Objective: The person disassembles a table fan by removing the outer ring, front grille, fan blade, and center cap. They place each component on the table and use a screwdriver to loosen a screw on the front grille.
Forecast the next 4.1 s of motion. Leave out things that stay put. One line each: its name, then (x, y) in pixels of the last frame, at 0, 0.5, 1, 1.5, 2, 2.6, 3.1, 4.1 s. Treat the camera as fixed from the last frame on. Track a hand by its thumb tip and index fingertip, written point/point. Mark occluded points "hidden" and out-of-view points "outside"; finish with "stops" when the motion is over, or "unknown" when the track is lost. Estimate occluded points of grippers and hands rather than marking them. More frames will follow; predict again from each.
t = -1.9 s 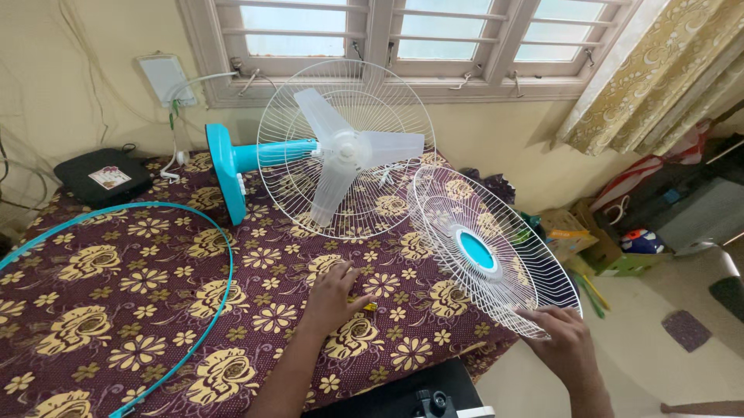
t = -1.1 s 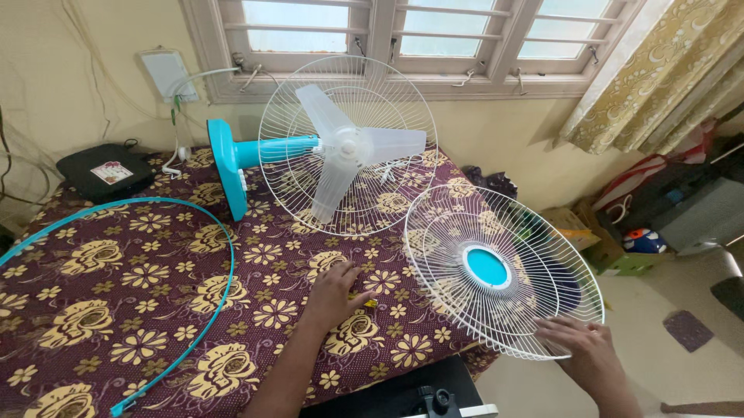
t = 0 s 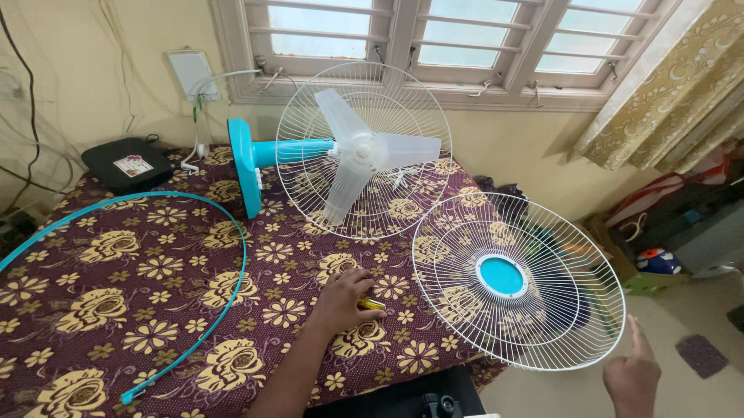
translucent three-wing fan blade: (362, 150) (362, 150) (362, 150) (362, 150) (362, 150) (352, 141) stops
left hand: (385, 320)/(371, 283) (386, 319)/(370, 279) (379, 292)/(360, 258) (367, 257)/(339, 229) (365, 246)/(335, 221) (364, 248)/(339, 223) stops
right hand: (616, 356)/(635, 316) (565, 285)/(580, 267) (429, 220)/(437, 196) (385, 180)/(392, 165) (372, 168)/(377, 153) (357, 156)/(363, 139) (351, 153)/(363, 146) (351, 152)/(363, 146)

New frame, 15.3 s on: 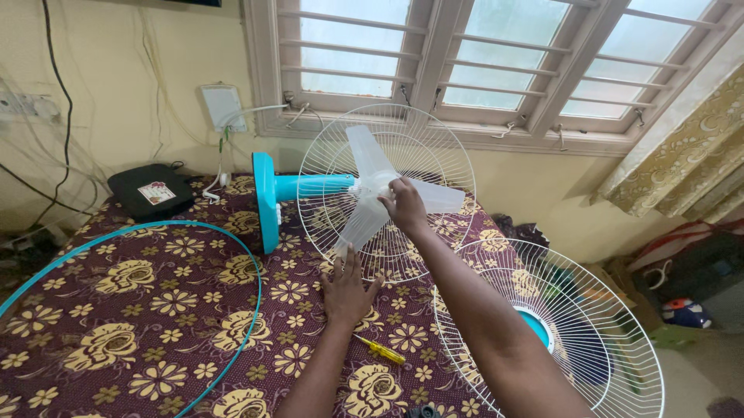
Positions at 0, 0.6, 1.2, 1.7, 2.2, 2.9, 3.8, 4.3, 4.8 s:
right hand: (379, 198)/(390, 187) (392, 199)/(380, 188) (375, 202)/(391, 190) (384, 201)/(383, 187) (378, 204)/(391, 184) (380, 199)/(387, 192) (381, 202)/(383, 192) (380, 203)/(400, 200) (383, 202)/(385, 186)

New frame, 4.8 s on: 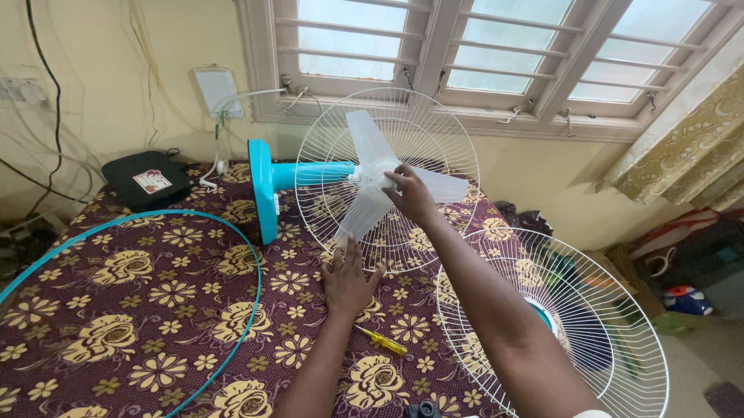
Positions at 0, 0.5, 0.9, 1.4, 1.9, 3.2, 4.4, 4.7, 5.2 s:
right hand: (383, 190)/(385, 173) (384, 195)/(398, 195) (384, 193)/(390, 174) (387, 190)/(389, 177) (386, 194)/(394, 177) (376, 219)/(387, 197) (374, 211)/(383, 183) (397, 200)/(390, 181) (402, 198)/(380, 180)

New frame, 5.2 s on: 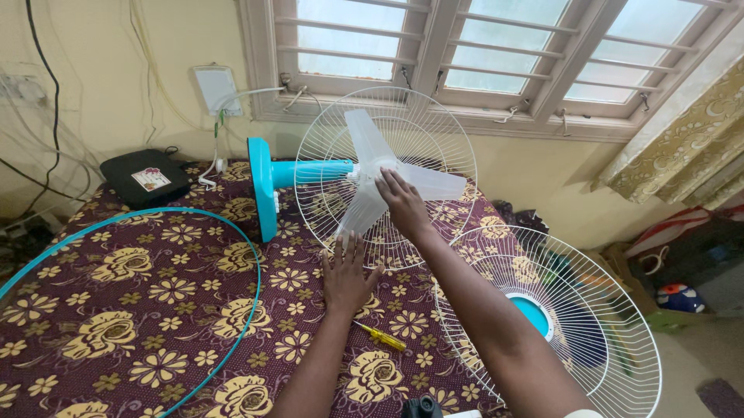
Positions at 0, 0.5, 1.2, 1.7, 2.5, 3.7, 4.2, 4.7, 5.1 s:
small white center cap: (384, 179) (386, 181) (384, 177) (385, 179) (383, 177) (384, 178) (384, 180) (363, 229) (331, 247)
left hand: (381, 267)/(358, 235) (379, 266)/(357, 235) (379, 266)/(355, 234) (380, 266)/(355, 233) (378, 265)/(355, 233) (357, 251)/(326, 226) (360, 255)/(341, 232) (354, 250)/(336, 226) (338, 253)/(324, 237)
right hand: (400, 196)/(378, 177) (390, 189)/(389, 176) (393, 189)/(380, 173) (385, 188)/(391, 174) (376, 185)/(385, 175) (381, 187)/(376, 172) (378, 185)/(388, 178) (367, 229)/(365, 229) (344, 245)/(338, 255)

